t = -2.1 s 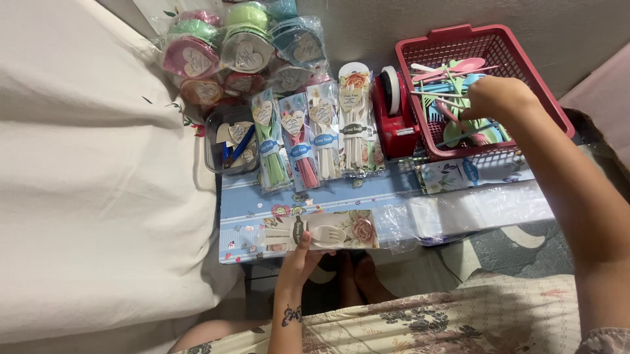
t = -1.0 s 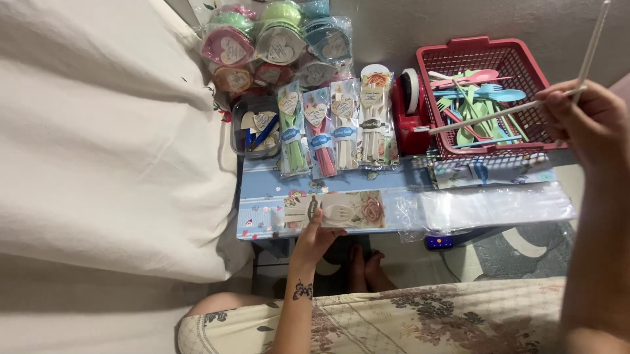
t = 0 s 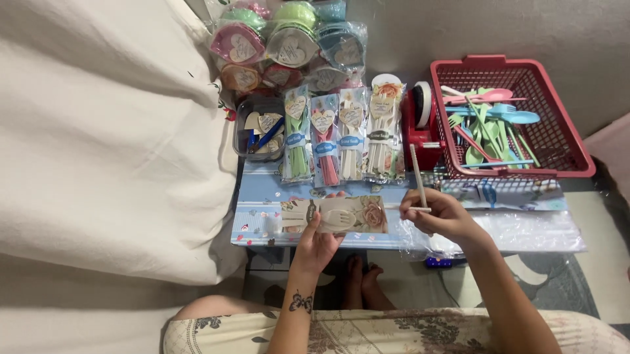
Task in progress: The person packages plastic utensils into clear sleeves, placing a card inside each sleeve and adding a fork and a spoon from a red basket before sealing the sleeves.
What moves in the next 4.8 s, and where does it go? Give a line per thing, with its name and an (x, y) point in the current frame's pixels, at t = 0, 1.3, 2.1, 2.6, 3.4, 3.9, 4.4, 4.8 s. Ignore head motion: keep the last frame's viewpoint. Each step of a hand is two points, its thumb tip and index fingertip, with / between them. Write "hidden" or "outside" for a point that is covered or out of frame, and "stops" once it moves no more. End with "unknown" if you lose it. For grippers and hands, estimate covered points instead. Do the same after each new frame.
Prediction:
clear sleeve with floral card and white cutlery: (333, 214) (338, 242) (356, 250) (354, 247) (359, 253) (359, 255) (310, 225) (305, 215)
pair of white chopsticks: (418, 187) (346, 262) (363, 278) (367, 277) (368, 248) (372, 232) (432, 181) (434, 198)
left hand: (317, 211)/(332, 193) (320, 232)/(341, 213) (350, 251)/(350, 235) (355, 247)/(360, 232) (355, 251)/(373, 238) (351, 249)/(370, 235) (289, 223)/(300, 202) (279, 216)/(293, 196)
right hand: (409, 212)/(402, 205) (370, 248)/(359, 244) (368, 218)/(354, 210) (370, 221)/(364, 222) (379, 216)/(366, 216) (396, 207)/(383, 196) (490, 188)/(494, 174) (498, 203)/(506, 191)

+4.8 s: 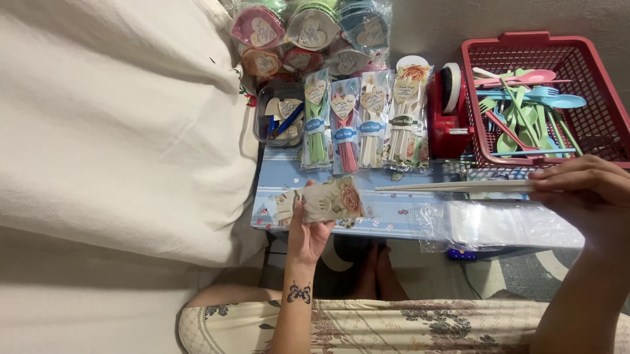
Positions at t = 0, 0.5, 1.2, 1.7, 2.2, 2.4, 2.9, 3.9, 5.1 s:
clear sleeve with floral card and white cutlery: (323, 202) (324, 199) (338, 206) (344, 207) (342, 205) (340, 204) (346, 206) (352, 214) (349, 216)
pair of white chopsticks: (458, 187) (465, 180) (395, 186) (360, 197) (348, 200) (346, 200) (350, 200) (352, 206) (345, 208)
left hand: (297, 202)/(311, 182) (304, 199)/(315, 180) (329, 209)/(337, 185) (338, 209)/(349, 187) (339, 208)/(347, 188) (335, 206)/(343, 187) (340, 207)/(349, 188) (351, 215)/(352, 242) (349, 215)/(362, 201)
right hand: (530, 194)/(540, 181) (545, 185)/(552, 175) (468, 187)/(472, 175) (430, 198)/(434, 190) (409, 206)/(418, 200) (421, 206)/(406, 195) (411, 207)/(419, 200) (406, 219)/(412, 210) (400, 220)/(401, 214)

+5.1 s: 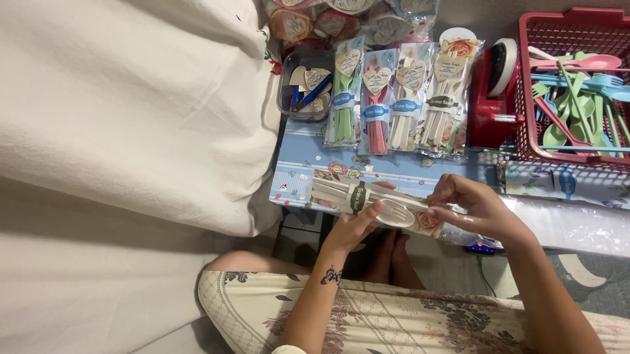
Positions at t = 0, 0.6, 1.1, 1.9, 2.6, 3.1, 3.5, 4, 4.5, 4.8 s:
clear sleeve with floral card and white cutlery: (378, 205) (350, 200) (322, 203) (321, 196) (315, 179) (344, 185) (355, 185) (357, 185) (359, 187) (362, 188)
pair of white chopsticks: (374, 196) (342, 191) (313, 193) (313, 187) (310, 169) (339, 176) (351, 176) (353, 176) (354, 178) (358, 179)
heart-shaped paper tag: hidden hidden (302, 77) (299, 78) (376, 89) (449, 174) (442, 178) (441, 176) (421, 187) (420, 183)
left hand: (380, 203)/(394, 189) (308, 191)/(322, 170) (274, 187)/(289, 168) (276, 181)/(293, 163) (277, 178)/(286, 157) (328, 195)/(321, 167) (340, 190)/(333, 163) (339, 189)/(332, 165) (348, 194)/(340, 169) (357, 200)/(342, 173)
right hand: (434, 213)/(435, 207) (454, 195)/(442, 191) (309, 79)/(312, 77) (301, 73)/(305, 64) (382, 99)/(378, 71) (464, 178)/(460, 152) (457, 180)/(459, 151) (458, 180)/(461, 151) (449, 183)/(438, 148) (439, 194)/(441, 144)

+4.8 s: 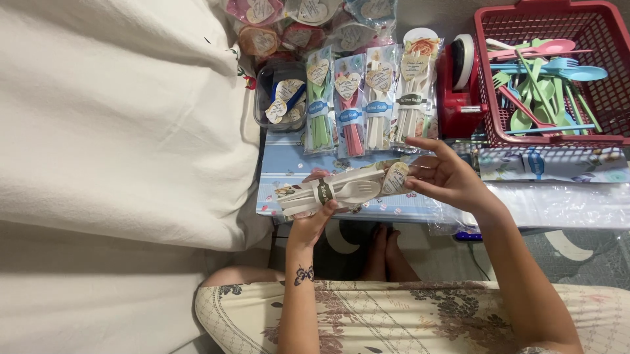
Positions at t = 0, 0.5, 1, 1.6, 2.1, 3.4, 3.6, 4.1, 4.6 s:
clear sleeve with floral card and white cutlery: (341, 189) (341, 187) (340, 187) (341, 187) (342, 186) (396, 211) (390, 238) (383, 212) (372, 225)
heart-shaped paper tag: (395, 178) (386, 181) (380, 182) (381, 183) (372, 185) (413, 204) (396, 235) hidden hidden
left hand: (337, 201)/(320, 176) (345, 201)/(330, 177) (338, 194)/(338, 191) (336, 192)/(340, 199) (338, 189)/(342, 196) (293, 217)/(317, 187) (370, 246)/(382, 216) (373, 224)/(376, 212) (365, 214)/(373, 214)
right hand: (413, 187)/(409, 139) (406, 185)/(400, 147) (408, 192)/(396, 155) (403, 190)/(395, 147) (404, 192)/(391, 158) (482, 188)/(473, 148) (430, 209)/(413, 178) (417, 201)/(418, 183) (386, 228)/(387, 208)

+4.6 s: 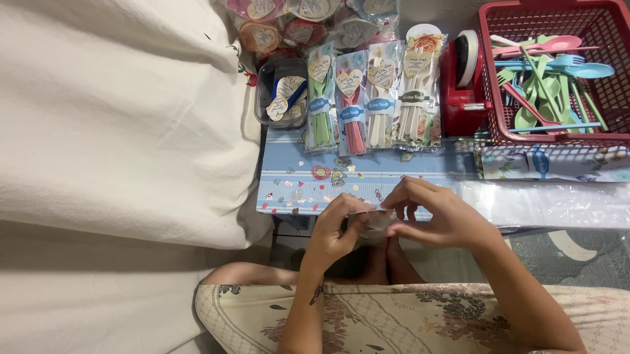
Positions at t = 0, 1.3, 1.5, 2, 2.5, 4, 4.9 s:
clear sleeve with floral card and white cutlery: (372, 224) (394, 241) (395, 246) (386, 202) (382, 203) (372, 199) (357, 274)
left hand: (365, 214)/(374, 213) (371, 255)/(382, 246) (368, 268)/(381, 259) (367, 235)/(373, 230) (360, 237)/(357, 222) (357, 230)/(368, 224) (372, 208)/(388, 198)
right hand: (387, 228)/(387, 208) (429, 256)/(418, 244) (435, 276)/(423, 262) (423, 233)/(412, 214) (415, 237)/(413, 233) (404, 234)/(399, 218) (389, 233)/(366, 210)

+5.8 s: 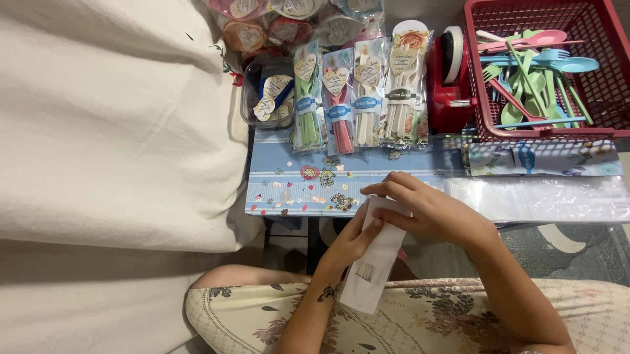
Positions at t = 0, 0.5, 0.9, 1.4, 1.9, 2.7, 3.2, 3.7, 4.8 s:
left hand: (384, 231)/(392, 205) (379, 216)/(389, 206) (375, 217)/(388, 210) (375, 220)/(386, 211) (374, 221)/(386, 214) stops
right hand: (376, 214)/(370, 196) (447, 134)/(445, 103) (454, 127)/(451, 97) (474, 100)/(459, 82) (466, 104)/(461, 96) (467, 99)/(463, 88) (473, 97)/(466, 91) (466, 108)/(460, 103) (462, 123)/(459, 114)

